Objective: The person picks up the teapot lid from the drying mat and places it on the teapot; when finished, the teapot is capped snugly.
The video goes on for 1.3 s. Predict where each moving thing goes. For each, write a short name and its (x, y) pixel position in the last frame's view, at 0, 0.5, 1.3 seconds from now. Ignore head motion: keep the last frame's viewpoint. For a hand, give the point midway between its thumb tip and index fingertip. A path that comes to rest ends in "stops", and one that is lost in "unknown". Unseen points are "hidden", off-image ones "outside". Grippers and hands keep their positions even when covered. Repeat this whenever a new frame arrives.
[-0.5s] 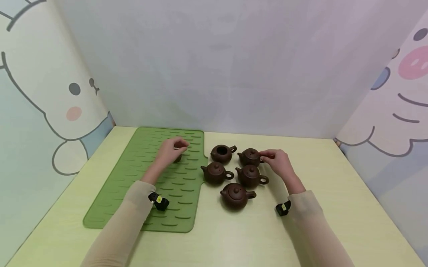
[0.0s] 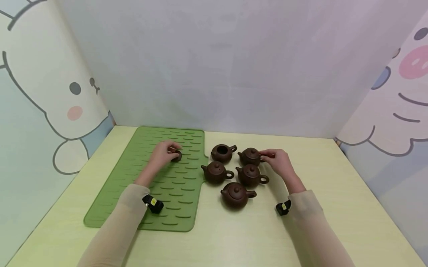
small brown teapot lid: (176, 156) (177, 156) (198, 146)
left hand: (178, 152) (175, 155) (197, 144)

